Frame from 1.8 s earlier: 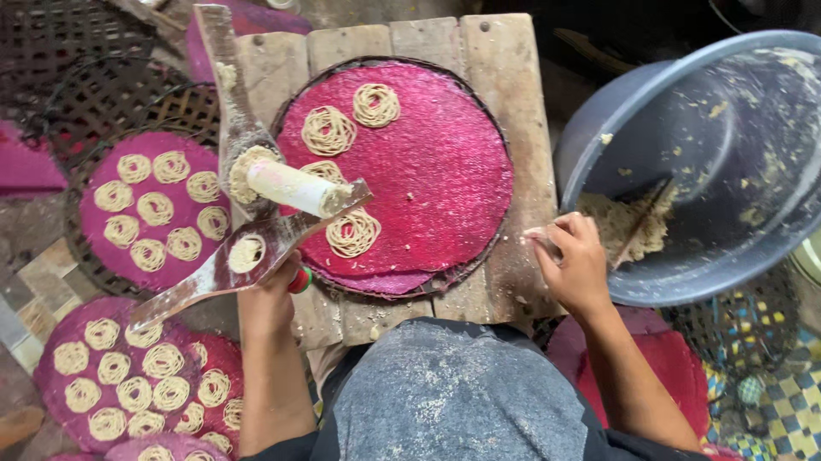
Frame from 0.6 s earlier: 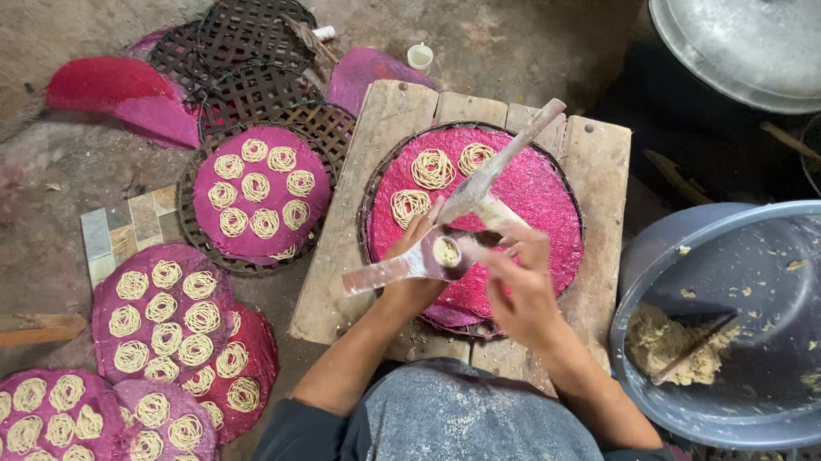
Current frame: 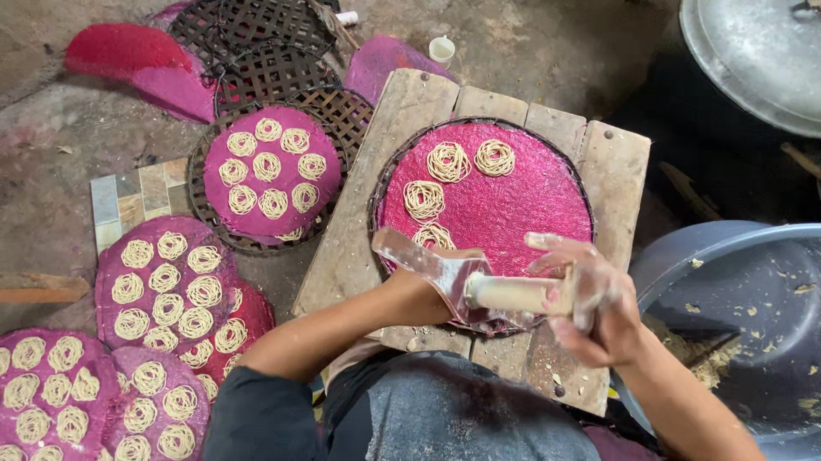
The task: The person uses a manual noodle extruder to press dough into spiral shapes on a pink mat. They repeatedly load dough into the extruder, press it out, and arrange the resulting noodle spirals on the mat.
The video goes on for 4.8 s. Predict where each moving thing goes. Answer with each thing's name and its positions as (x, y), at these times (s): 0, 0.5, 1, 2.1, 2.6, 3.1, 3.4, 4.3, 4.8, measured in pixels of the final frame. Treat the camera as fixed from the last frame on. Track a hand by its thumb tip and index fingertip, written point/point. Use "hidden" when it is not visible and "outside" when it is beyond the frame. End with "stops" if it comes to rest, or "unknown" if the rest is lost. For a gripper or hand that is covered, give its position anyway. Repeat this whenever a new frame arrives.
wooden noodle extruder: (494, 289) (491, 277) (580, 218) (487, 234) (491, 227) (508, 210) (519, 203) (517, 174) (521, 162)
left hand: (483, 314)/(486, 282) (480, 300)/(484, 267) (380, 229)/(364, 197) (395, 155)/(411, 156) (396, 151)/(417, 151) (438, 174)/(460, 192) (437, 235)/(442, 198) (410, 102)/(439, 112) (416, 94)/(449, 103)
right hand: (557, 311)/(599, 271) (530, 316)/(524, 235) (565, 313)/(557, 253) (545, 254)/(546, 270) (535, 240)/(541, 264) (553, 235)/(555, 232) (560, 233)/(551, 228) (554, 187)/(562, 205) (557, 180)/(567, 194)

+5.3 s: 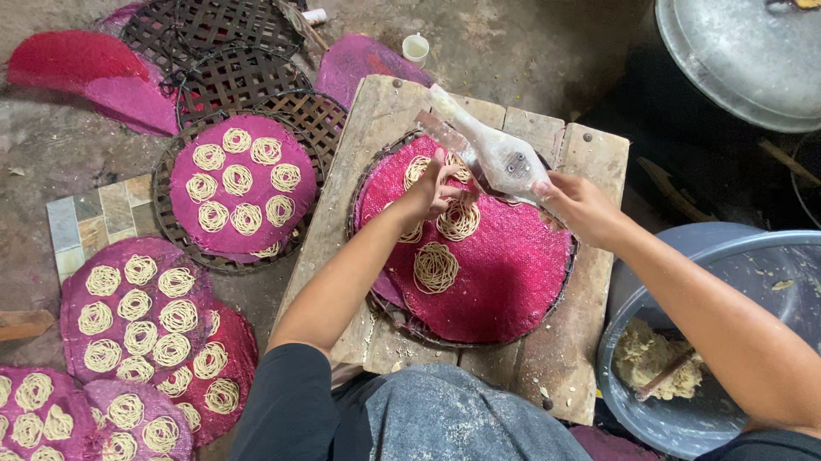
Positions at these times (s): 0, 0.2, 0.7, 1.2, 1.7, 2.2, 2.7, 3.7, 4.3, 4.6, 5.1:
wooden noodle extruder: (503, 161) (520, 160) (515, 235) (508, 220) (522, 214) (542, 201) (561, 215) (561, 192) (584, 194) (596, 208) (632, 356)
left hand: (450, 159)/(459, 171) (449, 183)/(443, 162) (419, 156)/(445, 178) (415, 149)/(441, 167) (436, 152)/(470, 164) (479, 223)/(462, 190) (478, 125)/(503, 147) (478, 120)/(502, 136) (517, 171)/(524, 186) (505, 214)/(513, 174) (373, 277)/(350, 240)
right hand: (539, 184)/(545, 177) (554, 189)/(547, 185) (554, 257)/(548, 256) (544, 245)/(543, 240) (562, 237)/(558, 230) (577, 233)/(575, 218) (602, 234)/(588, 257) (599, 214)/(602, 220) (613, 227)/(617, 241) (627, 255)/(606, 254) (618, 395)/(596, 349)

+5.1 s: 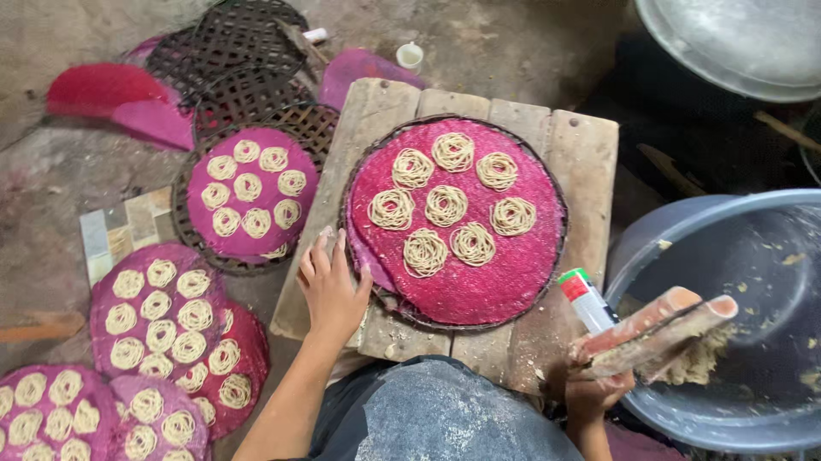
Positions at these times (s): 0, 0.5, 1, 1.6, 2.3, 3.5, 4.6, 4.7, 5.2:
wooden noodle extruder: (635, 339) (615, 264) (515, 427) (647, 365) (706, 306) (681, 292) (567, 273) (532, 257) (452, 228)
wooden dough spatula: (679, 364) (679, 364) (679, 364) (679, 364) (654, 395) (668, 392) (660, 307) (592, 286) (519, 253)
left hand: (368, 267)/(344, 232) (355, 214)/(344, 180) (529, 410)/(544, 396) (592, 332)/(591, 337) (668, 340)/(686, 313) (654, 326)/(663, 310) (560, 299)/(590, 248) (545, 295)/(560, 252) (452, 258)/(444, 227)
right hand: (619, 380)/(599, 335) (610, 332)/(569, 285) (571, 450)/(587, 383) outside (663, 387)/(668, 378) (664, 403)/(660, 399) (669, 331)/(661, 314) (611, 312)/(612, 298) (548, 282)/(541, 254)

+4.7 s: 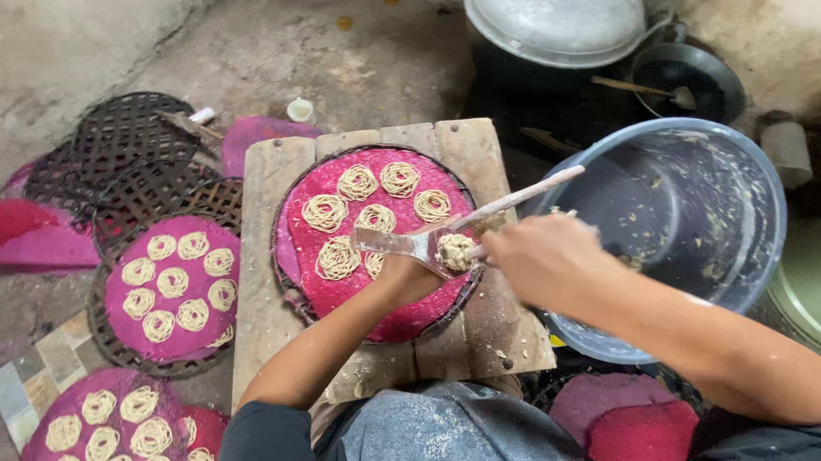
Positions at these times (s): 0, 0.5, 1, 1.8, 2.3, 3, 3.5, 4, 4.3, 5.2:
wooden noodle extruder: (443, 243) (370, 243) (355, 248) (445, 193) (562, 162) (427, 228) (411, 279) (368, 257) (372, 262) (362, 249)
wooden dough spatula: (494, 248) (417, 240) (405, 252) (504, 245) (647, 286) (589, 304) stops
left hand: (464, 271)/(463, 231) (379, 269)/(363, 244) (371, 262)/(351, 230) (447, 209)/(419, 158) (552, 203)/(551, 175) (436, 268)/(435, 261) (412, 319)/(408, 284) (384, 290)/(381, 253) (244, 302)/(283, 214) (223, 231)/(256, 232)
right hand: (514, 263)/(512, 252) (447, 254)/(435, 234) (434, 269)/(411, 241) (516, 276)/(507, 240) (646, 307)/(660, 281) (612, 258)/(622, 221) (469, 258)/(477, 196) (409, 260)/(384, 218) (450, 245)/(431, 287) (410, 254)/(433, 250)

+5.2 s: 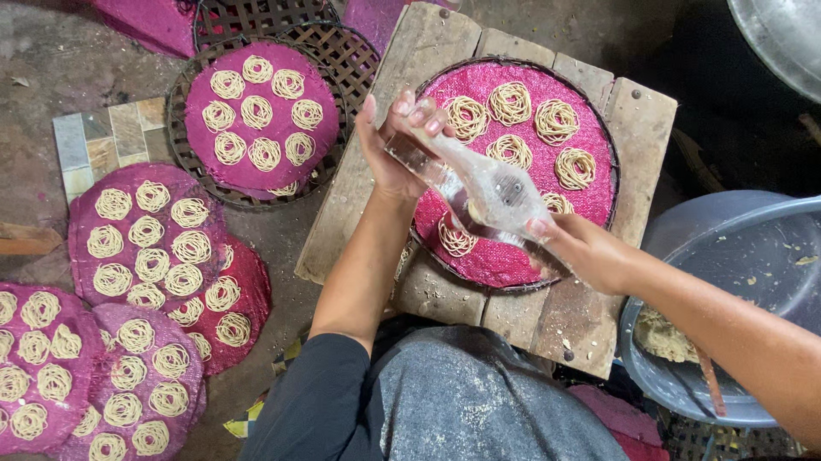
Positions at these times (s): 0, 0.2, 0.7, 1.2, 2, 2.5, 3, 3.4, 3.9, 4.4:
wooden noodle extruder: (494, 195) (501, 205) (504, 190) (533, 221) (573, 225) (578, 224) (583, 224) (624, 249) (513, 321) (328, 236)
left hand: (368, 105)/(402, 123) (379, 118)/(411, 134) (438, 164)/(458, 180) (433, 161)/(473, 141) (488, 129)/(512, 153) (500, 131)/(530, 149) (511, 211)/(515, 199) (500, 258)/(534, 239) (511, 315)/(540, 282) (366, 275)/(370, 261)
right hand: (540, 225)/(548, 227) (550, 228)/(554, 244) (549, 219)/(548, 205) (588, 244)/(560, 267) (613, 262)/(596, 275) (621, 259)/(604, 268) (621, 269)/(600, 251) (661, 318)/(606, 288) (643, 399)/(575, 325) outside

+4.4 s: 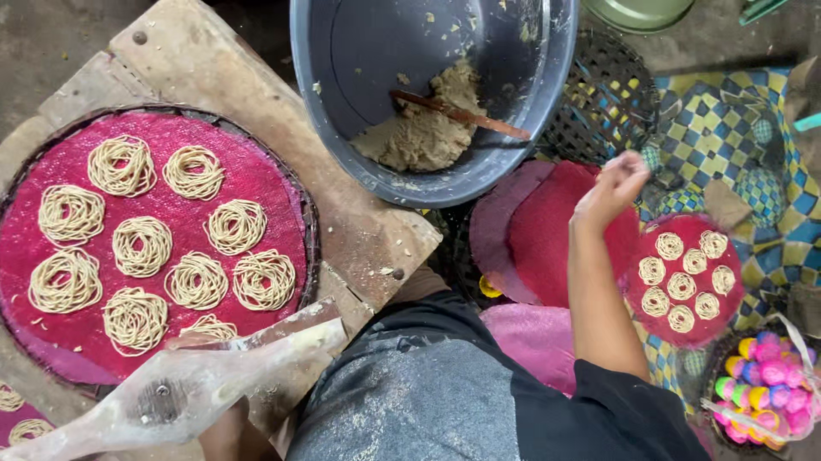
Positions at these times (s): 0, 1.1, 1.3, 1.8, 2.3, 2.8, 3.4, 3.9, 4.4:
wooden noodle extruder: (167, 394) (176, 342) (195, 305) (145, 21) (133, 2) outside outside outside hidden
round pink mat with noodle spirals: (151, 246) (151, 246) (151, 246) (151, 246) (151, 246) (151, 246) (151, 246) (151, 246) (67, 219)
left hand: (232, 366)/(223, 355) (210, 343)/(179, 328) (210, 328)/(174, 307) (134, 338)/(78, 338) (93, 344)/(55, 340) (85, 316)/(71, 321) (57, 295)/(41, 304) (8, 287)/(4, 291) (14, 275)/outside
right hand: (612, 153)/(625, 149) (280, 316)/(228, 279) (285, 325)/(246, 298) (204, 80)/(190, 6) (186, 47)/outside (260, 114)/(241, 94) (254, 100)/(247, 92) (246, 72)/(236, 63) (224, 61)/(218, 56)

